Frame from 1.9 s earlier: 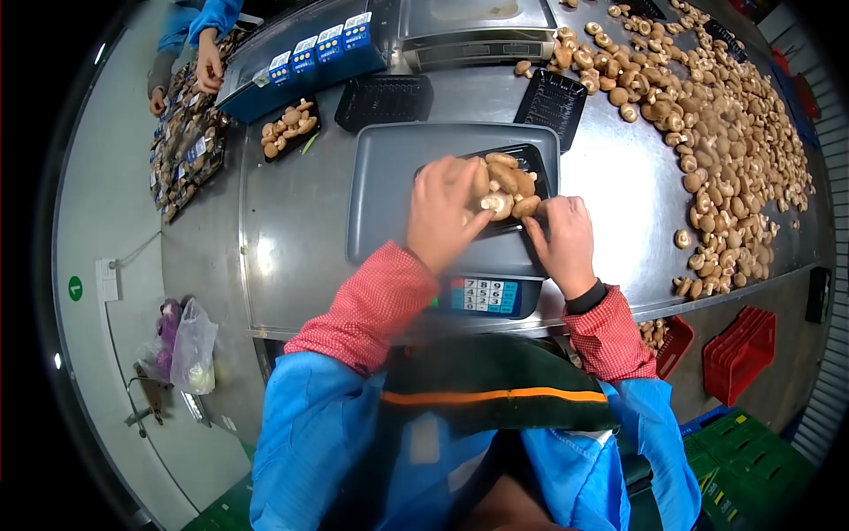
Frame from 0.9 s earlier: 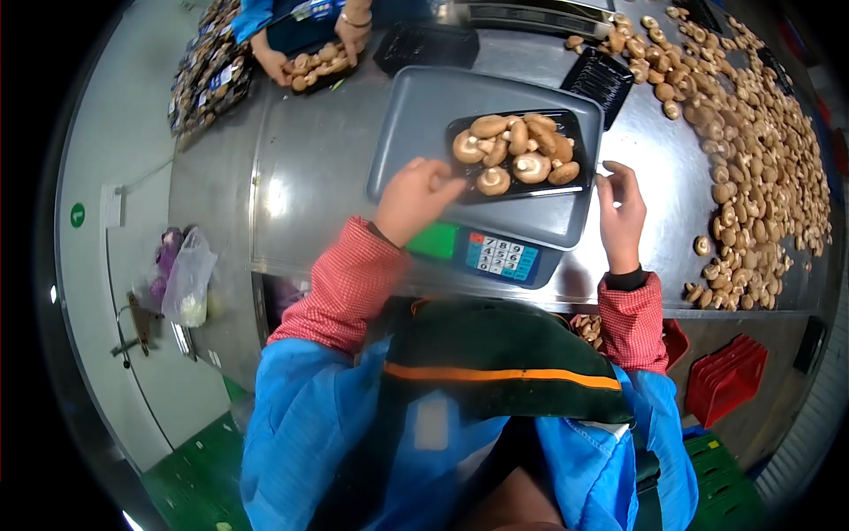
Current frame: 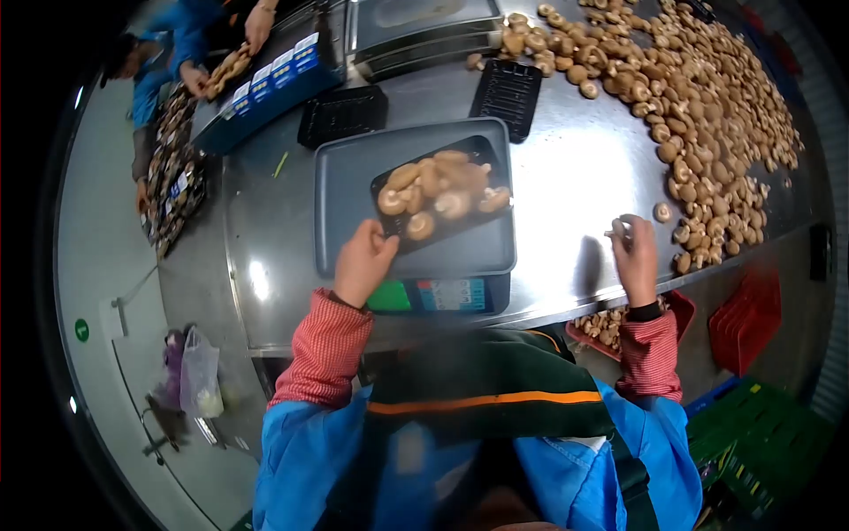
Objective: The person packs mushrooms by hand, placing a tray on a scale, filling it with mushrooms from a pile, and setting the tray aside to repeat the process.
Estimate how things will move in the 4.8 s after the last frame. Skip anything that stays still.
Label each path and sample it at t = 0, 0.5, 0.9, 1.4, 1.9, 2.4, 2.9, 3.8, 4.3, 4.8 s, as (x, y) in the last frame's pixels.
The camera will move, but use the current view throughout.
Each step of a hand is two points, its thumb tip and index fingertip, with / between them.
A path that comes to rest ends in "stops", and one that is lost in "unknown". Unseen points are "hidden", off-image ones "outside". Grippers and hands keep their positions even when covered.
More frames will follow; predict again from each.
black plastic mushroom tray: (439, 194) (431, 190) (412, 194) (371, 146) (277, 67) (245, 58) stops
black plastic mushroom tray: (507, 98) (507, 98) (507, 98) (507, 98) (544, 118) (545, 114) (620, 247) (698, 294) (696, 257) (680, 209)
left hand: (394, 240)/(379, 236) (393, 239)/(381, 234) (376, 229)/(371, 216) (326, 189)/(324, 176) (258, 107)/(253, 103) (345, 59)/(371, 64) (600, 208)/(618, 180) (693, 262)/(711, 263) (692, 239)/(723, 231) (688, 210)/(682, 157)
right hand: (615, 232)/(624, 221) (420, 233)/(400, 216) (448, 204)/(443, 186) (520, 133)/(512, 128) (554, 171)/(553, 169) (562, 184)/(556, 175) (652, 251)/(660, 235) (719, 302)/(729, 300) (720, 257)/(729, 256) (707, 204)/(712, 199)

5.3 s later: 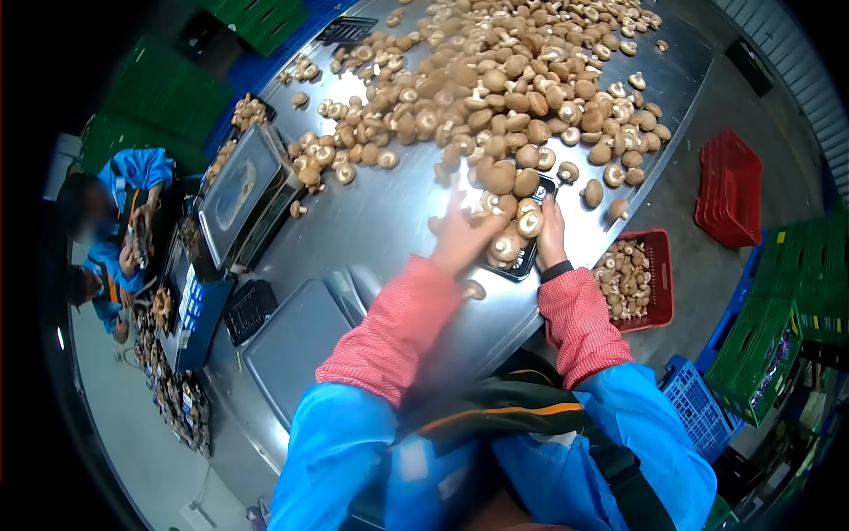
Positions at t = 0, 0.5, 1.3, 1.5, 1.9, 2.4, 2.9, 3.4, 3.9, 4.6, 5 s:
black plastic mushroom tray: (515, 226) (398, 280) (299, 364) (301, 366) (301, 366) (301, 366) (305, 364) (300, 369) (288, 364) (180, 327) (176, 301)
black plastic mushroom tray: (249, 311) (249, 311) (249, 311) (249, 311) (249, 311) (249, 311) (249, 311) (249, 311) (249, 311) (251, 312) (280, 273)
black plastic mushroom tray: hidden hidden hidden hidden hidden hidden hidden hidden hidden (252, 314) (282, 276)
round brown mushroom: hidden (366, 234) (273, 351) (322, 316) (358, 359) (358, 359) (333, 346) (344, 333) (344, 333) hidden hidden
left hand: (504, 216)/(457, 180) (355, 263)/(353, 245) (272, 350)/(269, 329) (247, 361)/(248, 340) (252, 394)/(249, 374) (279, 378)/(265, 358) (302, 379)/(276, 360) (275, 402)/(261, 389) (290, 402)/(282, 391) (193, 361)/(188, 355) (183, 331)/(181, 332)
right hand: (549, 195)/(532, 192) (425, 255)/(415, 248) (285, 346)/(274, 328) (332, 310)/(333, 291) (366, 339)/(359, 326) (311, 387)/(298, 374) (325, 359)/(316, 351) (326, 337)/(318, 323) (315, 331)/(310, 322) (258, 334)/(257, 322) (291, 287)/(291, 279)

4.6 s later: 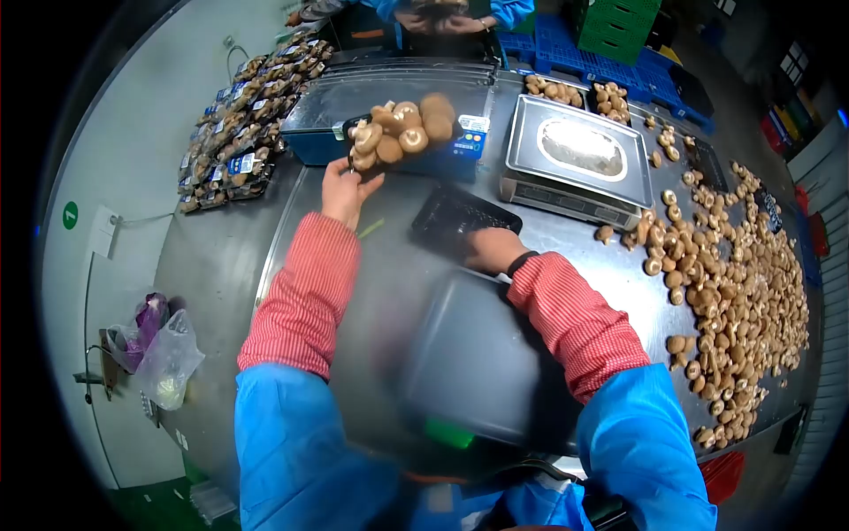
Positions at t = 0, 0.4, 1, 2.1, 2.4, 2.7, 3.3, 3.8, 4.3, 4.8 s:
black plastic mushroom tray: (401, 134) (403, 103) (401, 94) stops
black plastic mushroom tray: (464, 227) (545, 252) (567, 259) (697, 469) (697, 448) (710, 402) (700, 394) (686, 402) (639, 382) (548, 365)
black plastic mushroom tray: (464, 231) (546, 257) (563, 262) stops
left hand: (358, 174)/(354, 159) (366, 129)/(355, 123) (408, 197)/(405, 185) (682, 388)/(702, 351) (673, 380)/(695, 338) (687, 382)/(717, 339) (702, 410)/(724, 373) (703, 407)/(713, 378) (641, 367)/(642, 357) (552, 364)/(555, 340)
right hand: (466, 261)/(473, 249) (564, 288)/(568, 281) (575, 293)/(576, 288) (707, 473)/(713, 468) (707, 454)/(713, 452) (721, 406)/(726, 402) (722, 396)/(715, 389) (712, 415)/(702, 399) (681, 403)/(661, 396) (597, 417)/(617, 394)

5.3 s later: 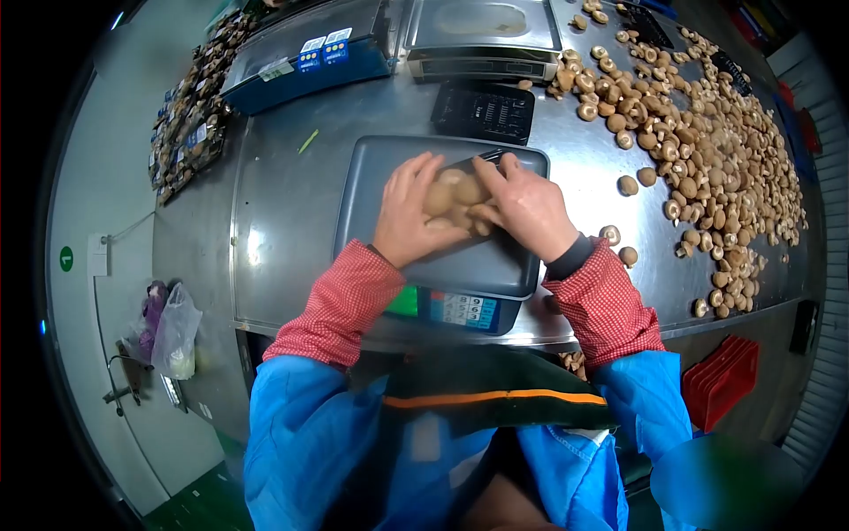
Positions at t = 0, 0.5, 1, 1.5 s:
left hand: (463, 230)/(439, 157) (468, 237)/(441, 165) (399, 201)/(372, 167) (394, 240)/(390, 229)
right hand: (483, 206)/(487, 159) (512, 184)/(524, 157) (574, 200)/(567, 190) (547, 309)/(557, 303)

